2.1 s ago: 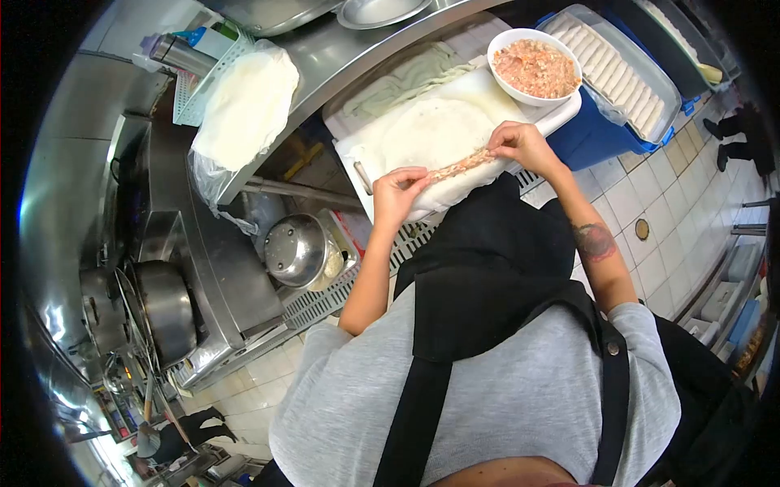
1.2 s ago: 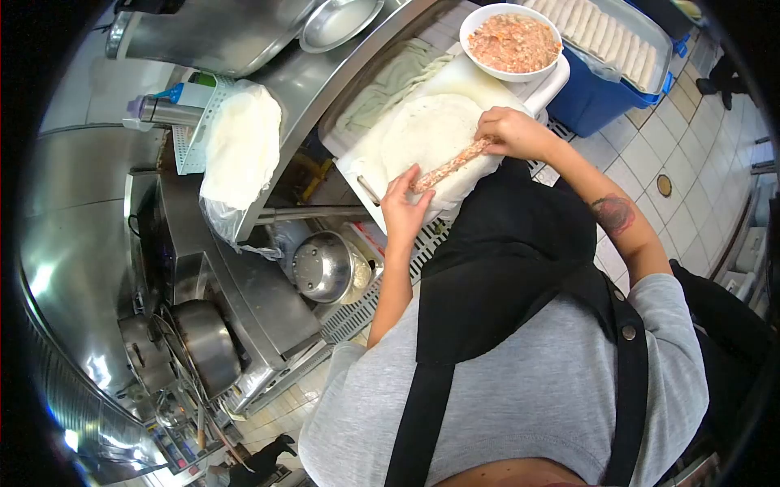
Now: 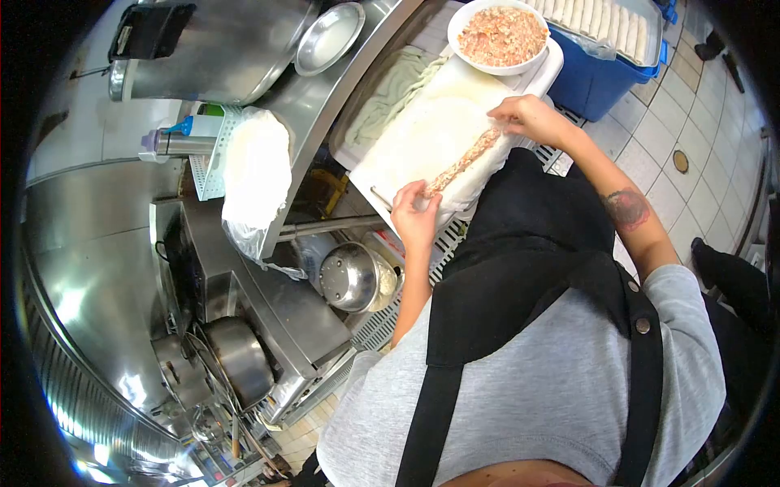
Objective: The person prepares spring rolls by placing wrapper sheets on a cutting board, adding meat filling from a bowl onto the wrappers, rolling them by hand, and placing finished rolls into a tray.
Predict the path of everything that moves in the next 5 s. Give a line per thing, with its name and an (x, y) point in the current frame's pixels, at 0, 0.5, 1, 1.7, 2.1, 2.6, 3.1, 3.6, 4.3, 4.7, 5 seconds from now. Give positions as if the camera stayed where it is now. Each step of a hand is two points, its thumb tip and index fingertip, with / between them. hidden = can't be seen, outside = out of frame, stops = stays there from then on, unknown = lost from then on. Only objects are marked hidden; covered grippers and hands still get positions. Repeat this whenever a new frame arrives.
left hand: (435, 197)/(423, 185) (432, 200)/(423, 191) (439, 200)/(431, 181) (458, 193)/(457, 174) (412, 148)/(416, 131) (415, 136)/(421, 121) (414, 137)/(422, 122) (450, 112)/(450, 105) stops
right hand: (504, 128)/(494, 120) (511, 129)/(502, 114) (507, 169)/(507, 161) (488, 149)/(476, 158) (454, 136)/(444, 130) (449, 168)/(441, 161) (441, 185)/(427, 175) (480, 153)/(469, 142) (457, 173)/(449, 161) (444, 185)/(437, 171) (436, 188)/(430, 178)

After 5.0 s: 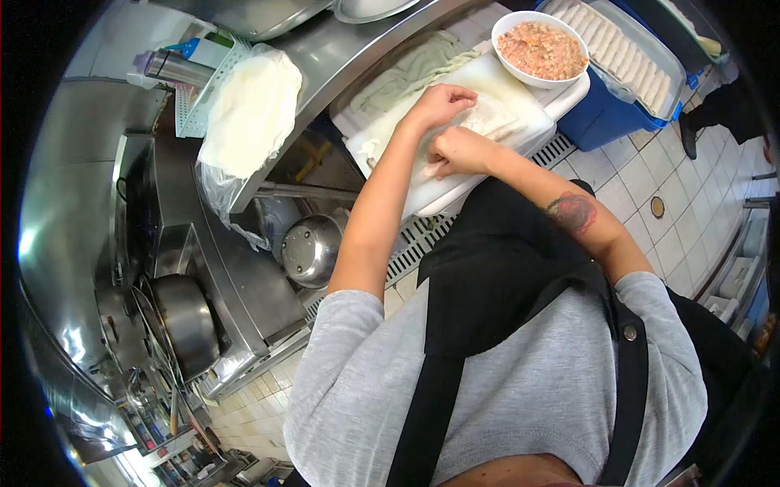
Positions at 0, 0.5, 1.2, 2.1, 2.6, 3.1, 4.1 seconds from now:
white spring roll (wrapper with filling): (466, 144) (472, 145) (465, 151) (475, 152) (480, 151) (471, 156) (468, 157)
left hand: (471, 104)/(473, 97) (471, 106)/(474, 99) (451, 131)/(451, 121) (449, 177)/(446, 166) (484, 159)/(479, 146) (463, 171)/(462, 154) (442, 182)/(438, 168)
right hand: (441, 174)/(438, 163) (435, 184)/(434, 173) (468, 167)/(464, 155) (508, 144)/(505, 131) (508, 145)/(506, 134) (486, 165)/(479, 151) (503, 153)/(492, 135)

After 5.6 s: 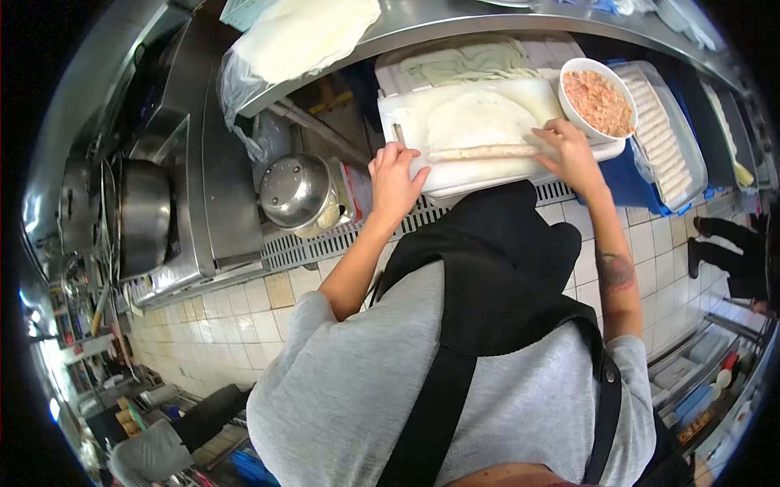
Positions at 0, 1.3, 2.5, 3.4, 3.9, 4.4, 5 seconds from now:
white spring roll (wrapper with filling): (481, 151) (476, 144) (499, 150) (488, 149) (489, 148) (486, 140) (488, 138)
left hand: (426, 171)/(417, 157) (449, 168)/(450, 163) (447, 164)/(445, 155) (446, 163)/(445, 154) (445, 158)/(446, 150) (441, 141)/(441, 138) (448, 152)/(451, 141)
right hand: (542, 156)/(537, 136) (456, 150)/(439, 144) (555, 149)/(557, 170) (537, 159)/(537, 154) (536, 153)/(533, 145) (534, 139)/(524, 129) (531, 148)/(526, 130)

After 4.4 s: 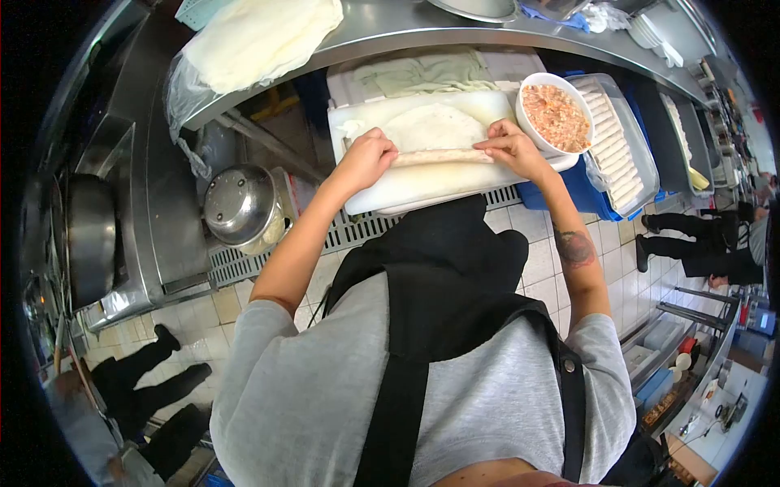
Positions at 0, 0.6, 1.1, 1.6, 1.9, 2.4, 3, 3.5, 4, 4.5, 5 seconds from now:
left hand: (393, 157)/(393, 154) (400, 169)/(405, 158) (395, 156)/(399, 149) (443, 161)/(447, 144) (442, 159)/(443, 143) (363, 158)/(373, 147) (379, 149)/(400, 134) (369, 157)/(387, 142) (383, 140)/(398, 125) (402, 162)/(406, 148) (401, 160)/(404, 147)
right hand: (488, 154)/(479, 144) (486, 164)/(481, 146) (490, 152)/(482, 142) (465, 160)/(454, 144) (460, 158)/(450, 140) (455, 158)/(444, 144) (455, 157)/(444, 144) (454, 157)/(445, 145) (455, 158)/(445, 144) (439, 161)/(430, 144) (487, 161)/(483, 145)

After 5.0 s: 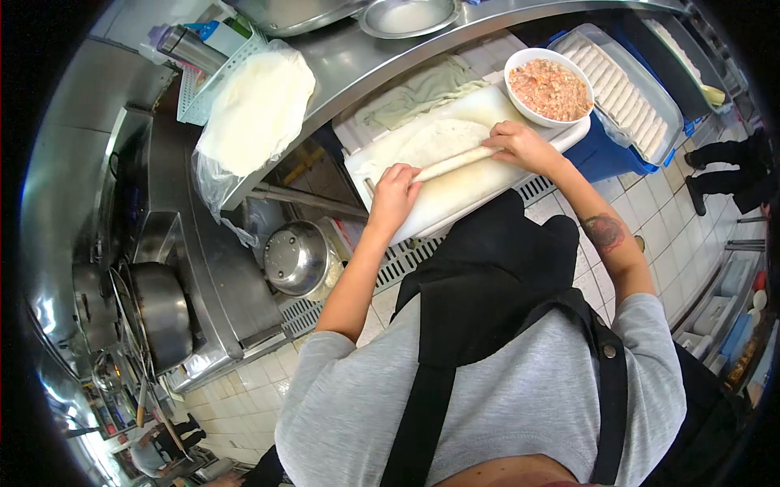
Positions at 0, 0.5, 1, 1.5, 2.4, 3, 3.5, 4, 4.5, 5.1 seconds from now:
white spring roll (wrapper with filling): (453, 162) (450, 154) (454, 151) (448, 149) (435, 140) (423, 136) (435, 135) (453, 171) (460, 168) (451, 155)
left hand: (418, 185)/(417, 172) (411, 170)/(409, 165) (441, 165)/(448, 147) (422, 168)/(422, 154) (413, 155)/(408, 141) (404, 140)/(408, 129) (431, 140)/(433, 130) (426, 209)/(414, 178) (394, 214)/(388, 190) (404, 207)/(406, 182)
right hand: (497, 159)/(488, 145) (492, 139)/(488, 135) (473, 155)/(456, 142) (489, 143)/(479, 132) (470, 133)/(464, 127) (459, 130)/(445, 123) (456, 135)/(446, 128) (444, 205)/(448, 164) (438, 212)/(448, 159) (433, 186)/(435, 140)

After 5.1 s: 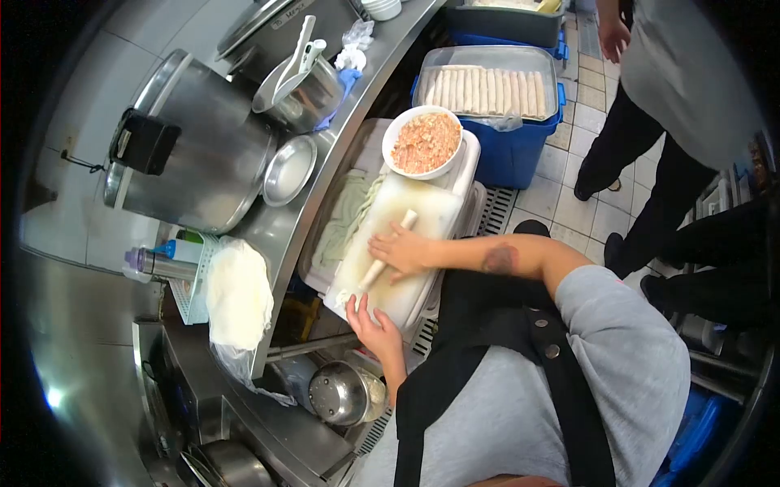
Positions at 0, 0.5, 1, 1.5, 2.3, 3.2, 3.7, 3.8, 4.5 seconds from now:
white spring roll (wrapper with filling): (386, 252) (411, 255) (459, 57) (441, 63) (450, 55) hidden hidden hidden hidden
thin round white wrapper sheet: hidden hidden hidden hidden hidden (235, 299) (208, 298) (215, 311) (328, 274)
left hand: (375, 312)/(364, 295) (378, 297)/(368, 280) (407, 259)/(390, 244) (405, 269)/(389, 250) (403, 260)/(385, 244) (250, 301)/(235, 289) (184, 292)/(199, 287) (167, 291)/(186, 283) (310, 277)/(304, 261)
right hand: (392, 283)/(372, 248) (409, 259)/(405, 256) (475, 65)/(472, 60) (453, 63)/(447, 61) (488, 92)/(479, 77) (568, 188)/(566, 175) (575, 201)/(571, 190) (559, 196)/(555, 186) (349, 231)/(343, 221)

